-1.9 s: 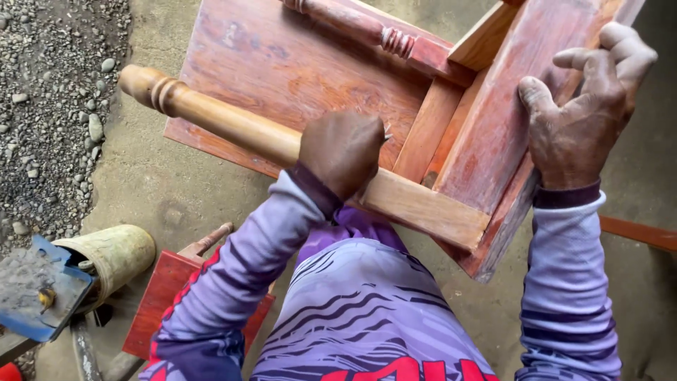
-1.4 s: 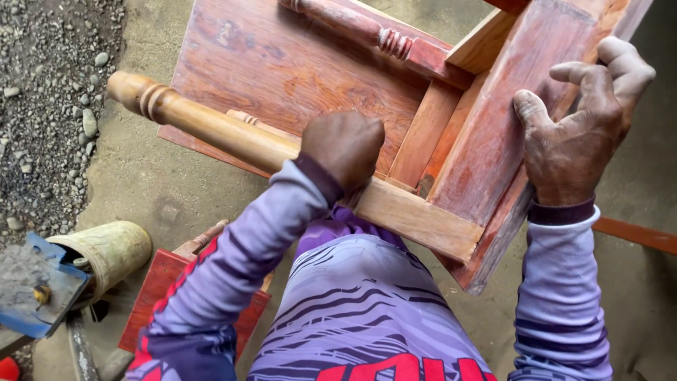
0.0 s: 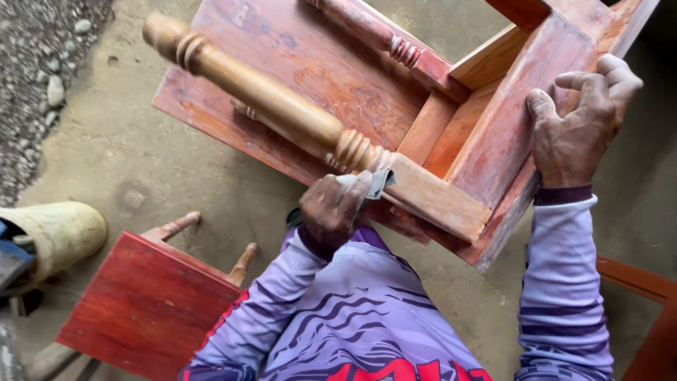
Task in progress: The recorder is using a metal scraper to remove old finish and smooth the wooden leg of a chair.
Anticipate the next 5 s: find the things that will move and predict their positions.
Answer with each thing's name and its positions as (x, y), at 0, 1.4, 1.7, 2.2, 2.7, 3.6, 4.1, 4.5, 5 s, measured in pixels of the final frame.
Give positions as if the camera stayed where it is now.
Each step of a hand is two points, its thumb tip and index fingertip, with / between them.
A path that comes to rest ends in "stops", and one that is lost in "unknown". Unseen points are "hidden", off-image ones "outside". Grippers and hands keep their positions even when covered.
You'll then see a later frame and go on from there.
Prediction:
folded gray sandpaper: (377, 183) (377, 170) (383, 165) (380, 177) (352, 203) (357, 193) stops
left hand: (365, 194)/(366, 173) (369, 183)/(366, 165) (372, 182)/(370, 162) (375, 189)/(374, 170) (348, 188)/(355, 207) (350, 179)/(352, 188) (349, 181)/(355, 178) stops
right hand: (534, 109)/(558, 97) (553, 109)/(568, 101) (525, 109)/(551, 97) (528, 106)/(555, 100) (532, 110)/(554, 93) stops

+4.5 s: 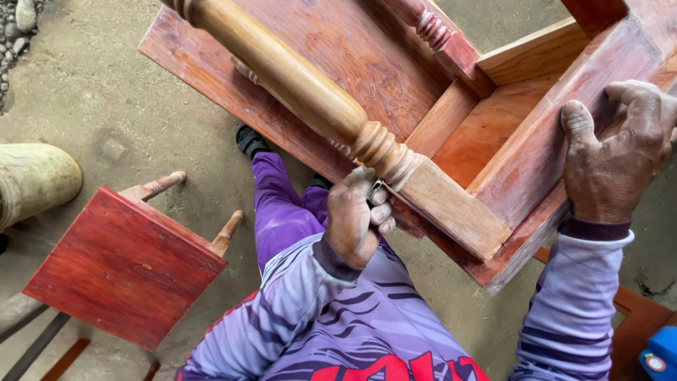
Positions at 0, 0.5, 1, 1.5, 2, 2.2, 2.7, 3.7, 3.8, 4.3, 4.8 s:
folded gray sandpaper: (376, 188) (376, 188) (374, 194) (370, 183) (383, 147) (360, 193) (372, 161) (390, 181) (403, 169) (415, 159) (359, 185)
left hand: (369, 177)/(372, 175) (368, 173)/(372, 175) (368, 179)/(371, 175) (371, 159)/(361, 186) (363, 171)/(360, 183) (351, 165)/(367, 184) (348, 175)/(355, 192) (380, 182)/(378, 188) (390, 167)/(386, 181) (413, 153)/(405, 167) (360, 184)/(358, 202)
right hand: (573, 131)/(603, 119) (572, 128)/(604, 116) (567, 128)/(597, 118) (573, 126)/(602, 117) (564, 134)/(601, 121) (558, 134)/(602, 122) (555, 143)/(583, 128) (546, 141)/(576, 129) (543, 143)/(572, 131) (533, 148)/(563, 136) (538, 153)/(568, 140)

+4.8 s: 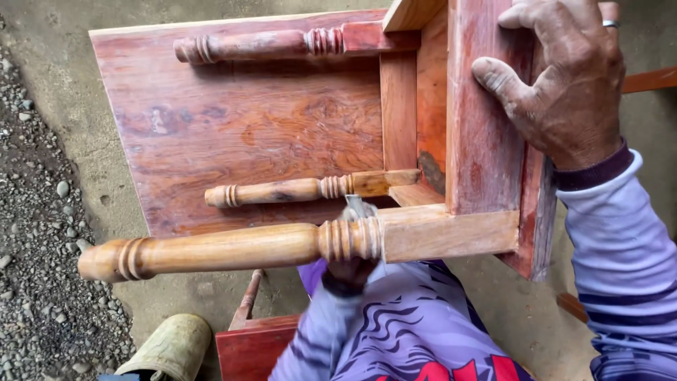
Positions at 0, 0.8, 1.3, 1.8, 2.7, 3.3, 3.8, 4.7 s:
folded gray sandpaper: (357, 207) (355, 185) (365, 241) (367, 243) (367, 254) (372, 247) (365, 254) (364, 246)
left hand: (357, 206)/(366, 223) (357, 218)/(360, 223) (358, 227)/(365, 243) (356, 230)/(366, 243) (357, 240)/(367, 265) (358, 238)/(367, 253) (363, 255)/(356, 252) (369, 252)/(356, 253)
right hand: (497, 81)/(523, 45) (515, 58)/(534, 14) (514, 55)/(537, 21) (515, 53)/(539, 16) (514, 48)/(542, 17) (518, 45)/(549, 12) (517, 46)/(549, 17) (512, 59)/(546, 28)

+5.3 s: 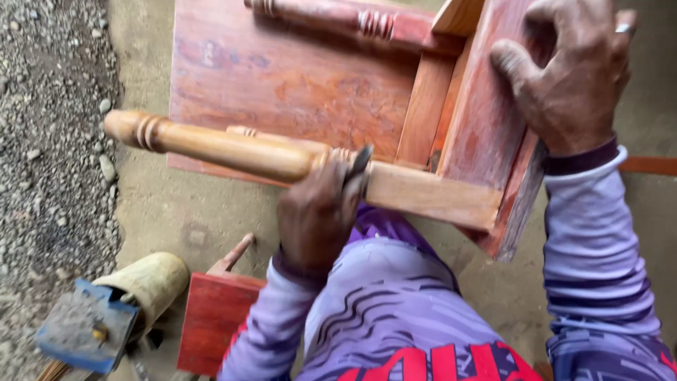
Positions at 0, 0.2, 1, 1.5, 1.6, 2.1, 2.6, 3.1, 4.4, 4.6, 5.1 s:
folded gray sandpaper: (359, 165) (363, 170) (375, 129) (379, 133) (378, 128) hidden hidden hidden (359, 198) (357, 204) (356, 207)
left hand: (363, 175)/(345, 176) (365, 183)/(350, 187) (360, 140)/(354, 151) (367, 138)/(359, 146) (365, 137)/(357, 144) (355, 158)/(355, 149) (361, 153)/(363, 143) (366, 153)/(359, 162) (352, 205)/(349, 194) (351, 208)/(345, 198) (345, 210)/(343, 199)
right hand: (516, 69)/(543, 45) (511, 69)/(543, 44) (513, 67)/(541, 42) (511, 72)/(540, 43) (514, 68)/(542, 44) (509, 68)/(535, 38) (515, 65)/(540, 37) (517, 52)/(542, 25) (511, 43)/(541, 22) (512, 51)/(543, 23) (512, 47)/(536, 37)

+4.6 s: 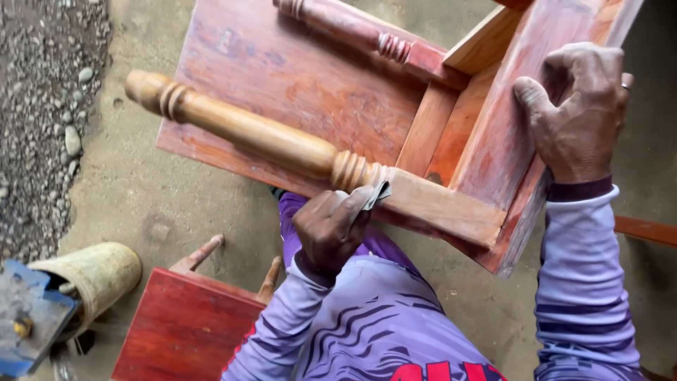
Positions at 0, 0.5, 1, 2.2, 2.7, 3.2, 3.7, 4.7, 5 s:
folded gray sandpaper: (378, 195) (374, 199) (338, 215) (346, 219) (350, 213) (352, 213) (350, 212) (356, 204) (358, 198)
left hand: (370, 198)/(368, 187) (362, 201)/(365, 188) (334, 218)/(332, 211) (341, 204)/(345, 211) (338, 196)/(350, 206) (340, 196)/(352, 204) (342, 200)/(349, 206) (354, 211)/(344, 204) (357, 209)/(345, 199)

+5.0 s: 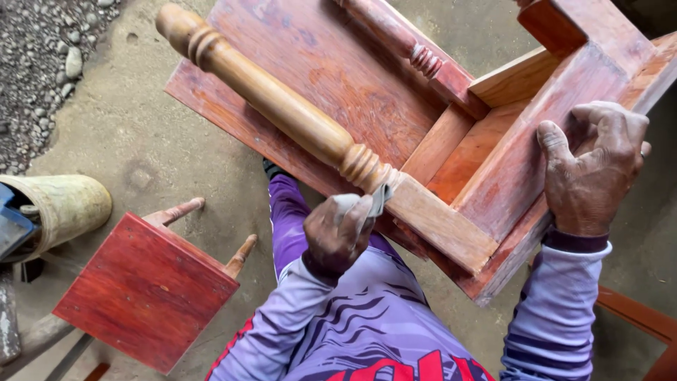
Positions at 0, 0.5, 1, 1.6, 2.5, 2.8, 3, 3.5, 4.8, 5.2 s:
folded gray sandpaper: (379, 199) (399, 154) (413, 178) (418, 190) (404, 186) (397, 177) (407, 162) (407, 165) hidden hidden
left hand: (374, 210)/(368, 197) (385, 179)/(381, 165) (401, 194)/(397, 189) (413, 202)/(411, 196) (386, 208)/(388, 193) (383, 193)/(395, 172) (397, 184)/(401, 165) (394, 188)/(386, 184) (393, 185)/(423, 157) (401, 217)/(413, 161)
right hand: (546, 144)/(572, 134) (549, 143)/(576, 131) (542, 137)/(575, 130) (544, 136)/(577, 130) (542, 143)/(573, 132) (544, 142)/(574, 131) (545, 147)/(572, 138) (543, 151)/(570, 142) (535, 153)/(567, 146) (532, 153)/(563, 147)

